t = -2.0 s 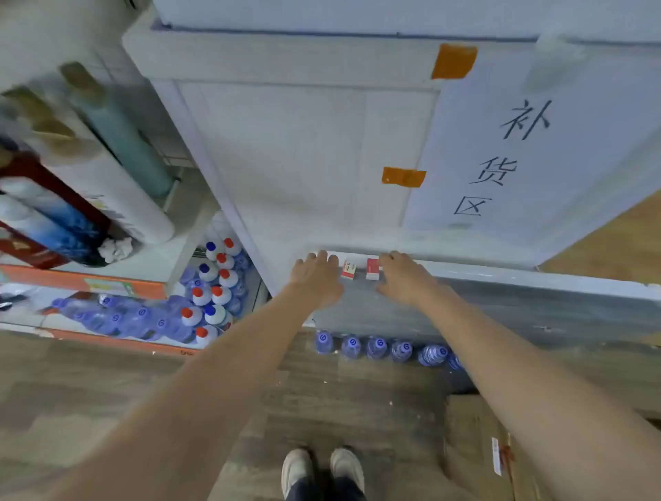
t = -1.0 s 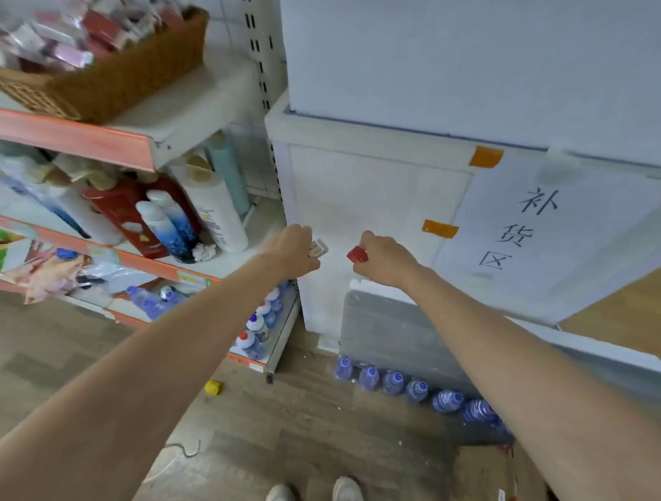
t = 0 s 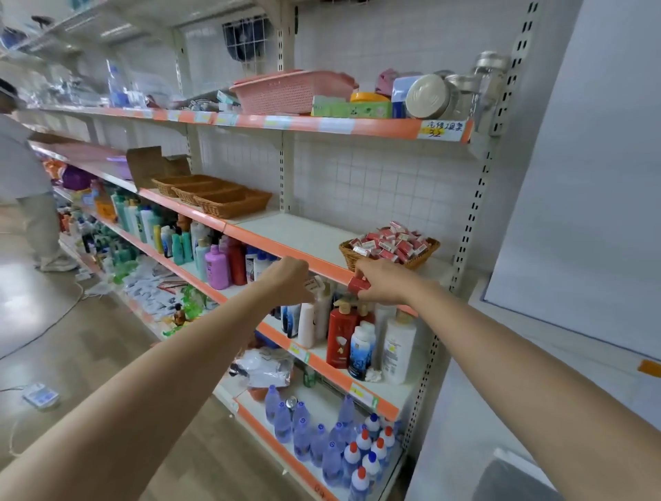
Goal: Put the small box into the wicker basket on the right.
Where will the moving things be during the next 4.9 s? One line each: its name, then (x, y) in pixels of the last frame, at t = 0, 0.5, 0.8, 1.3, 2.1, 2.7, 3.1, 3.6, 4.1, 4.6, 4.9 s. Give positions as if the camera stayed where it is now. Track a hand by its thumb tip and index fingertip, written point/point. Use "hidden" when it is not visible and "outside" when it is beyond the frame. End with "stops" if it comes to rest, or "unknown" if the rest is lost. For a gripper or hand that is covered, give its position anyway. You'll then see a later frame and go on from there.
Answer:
small red and white box: (313, 283) (273, 251) (238, 239) (219, 220) (175, 203) (182, 186) (203, 182) (232, 198) (246, 194) stops
small red and white box: (358, 284) (300, 255) (269, 243) (246, 225) (199, 209) (197, 191) (215, 193) (239, 194) (252, 197) stops
left hand: (307, 294)/(296, 287) (269, 258)/(263, 252) (234, 245)/(229, 239) (217, 225)/(213, 218) (173, 210)/(167, 205) (183, 191)/(178, 187) (203, 185)/(202, 185) (232, 198)/(237, 197) (247, 194)/(249, 195) stops
right hand: (357, 293)/(358, 281) (301, 261)/(300, 252) (267, 250)/(270, 243) (246, 228)/(248, 223) (200, 212)/(203, 208) (198, 195)/(201, 191) (217, 197)/(221, 195) (241, 198)/(244, 196) (256, 199)/(261, 199) (253, 201)/(258, 198) (256, 195)/(259, 197)

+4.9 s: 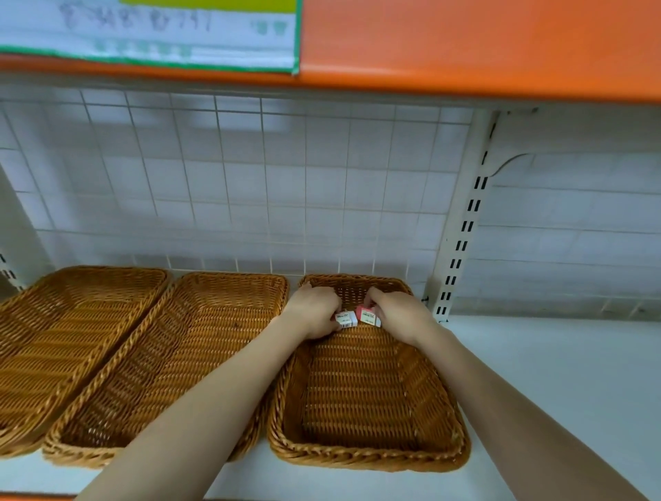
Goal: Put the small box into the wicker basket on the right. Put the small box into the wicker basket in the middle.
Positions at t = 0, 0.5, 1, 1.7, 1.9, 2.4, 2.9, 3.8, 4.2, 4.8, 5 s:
small red and white box: (368, 316) (367, 327) (361, 330) (364, 315) (366, 322) stops
left hand: (345, 320)/(337, 309) (350, 309)/(345, 300) (339, 318)/(345, 309) (344, 313)/(337, 303) (346, 321)/(336, 311) (347, 323)/(342, 310) (350, 307)/(344, 285) (522, 386)/(485, 321) outside/(639, 350) outside outside
right hand: (370, 306)/(367, 304) (373, 314)/(359, 313) (366, 329)/(352, 318) (370, 316)/(371, 309) (366, 325)/(370, 320) (365, 325)/(358, 316) (353, 325)/(359, 287) (533, 396)/(534, 336) outside outside outside

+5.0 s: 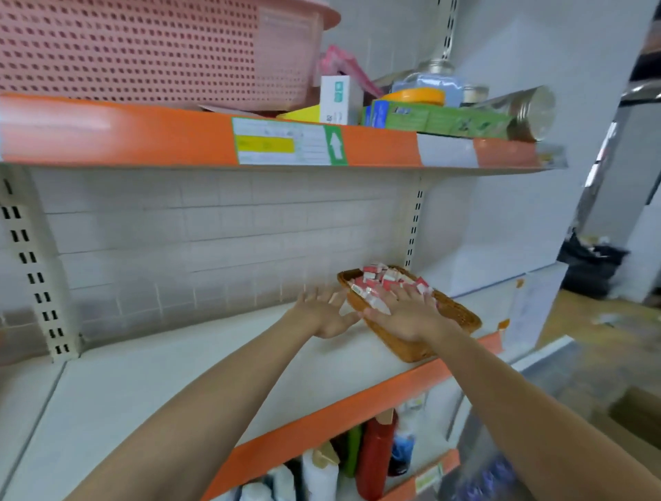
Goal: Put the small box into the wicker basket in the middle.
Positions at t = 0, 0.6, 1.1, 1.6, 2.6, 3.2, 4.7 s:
small red and white box: hidden hidden (405, 274) (305, 308) outside outside outside
small red and white box: hidden hidden (421, 276) (333, 301) outside outside outside
left hand: (361, 312)/(343, 284) (420, 307)/(395, 298) (406, 276)/(397, 277) (309, 304)/(294, 312) outside outside outside
right hand: (365, 308)/(376, 280) (425, 302)/(419, 289) (423, 274)/(423, 271) (331, 301)/(333, 300) outside outside outside

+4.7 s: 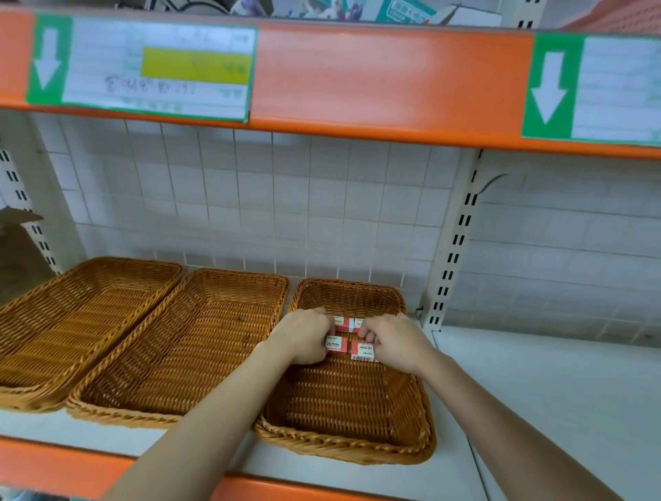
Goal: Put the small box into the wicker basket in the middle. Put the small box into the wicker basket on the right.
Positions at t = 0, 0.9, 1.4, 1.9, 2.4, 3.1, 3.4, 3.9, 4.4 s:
small red and white box: (362, 351) (361, 340) stops
left hand: (335, 341)/(335, 328) (329, 332)/(330, 321) (333, 331)/(338, 311) (336, 329)/(335, 318) (338, 348)/(337, 324) (502, 417)/(477, 352) (575, 409)/(546, 346) outside outside
right hand: (369, 338)/(354, 329) (362, 343)/(367, 330) (369, 331)/(363, 313) (365, 330)/(365, 325) (364, 349)/(369, 331) (504, 436)/(498, 370) (591, 434)/(578, 373) outside outside

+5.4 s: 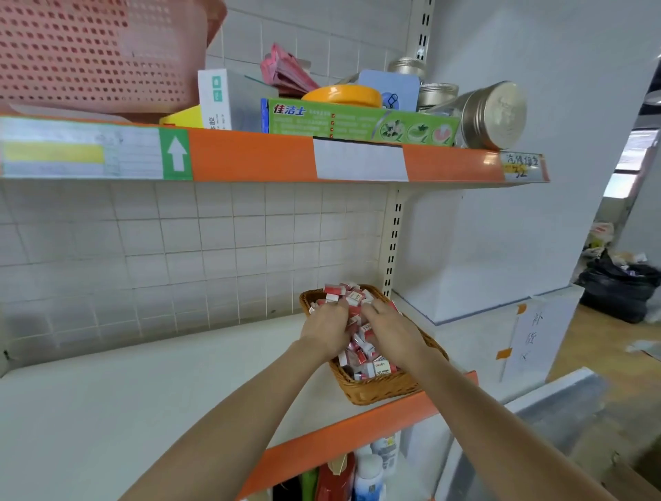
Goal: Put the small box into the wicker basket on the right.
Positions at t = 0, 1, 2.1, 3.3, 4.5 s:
small red and white box: hidden (95, 410) outside outside outside
small red and white box: hidden (143, 392) outside outside outside
left hand: (352, 320)/(343, 311) (92, 408)/(60, 421) outside outside outside
right hand: (373, 328)/(360, 309) (133, 388)/(137, 371) outside outside outside

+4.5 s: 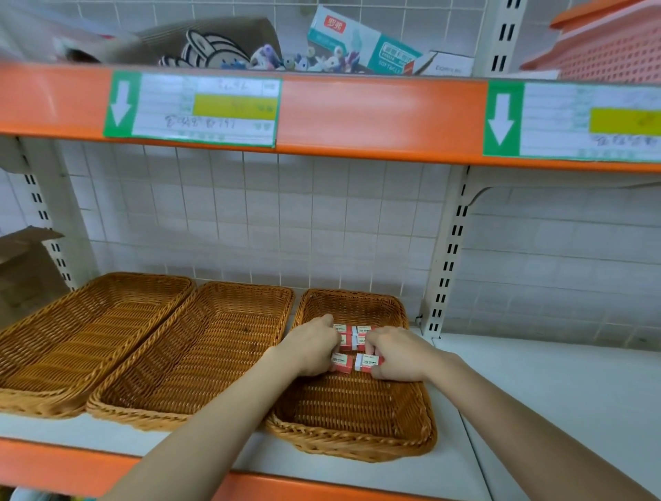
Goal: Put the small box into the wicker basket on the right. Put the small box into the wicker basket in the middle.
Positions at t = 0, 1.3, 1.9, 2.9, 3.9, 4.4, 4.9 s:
small red and white box: (342, 363) (344, 354) (332, 352) stops
left hand: (339, 358)/(338, 344) (346, 351)/(344, 341) (411, 400)/(386, 351) outside outside outside outside
right hand: (365, 368)/(368, 353) (365, 355)/(366, 351) (412, 419)/(415, 358) outside outside outside outside

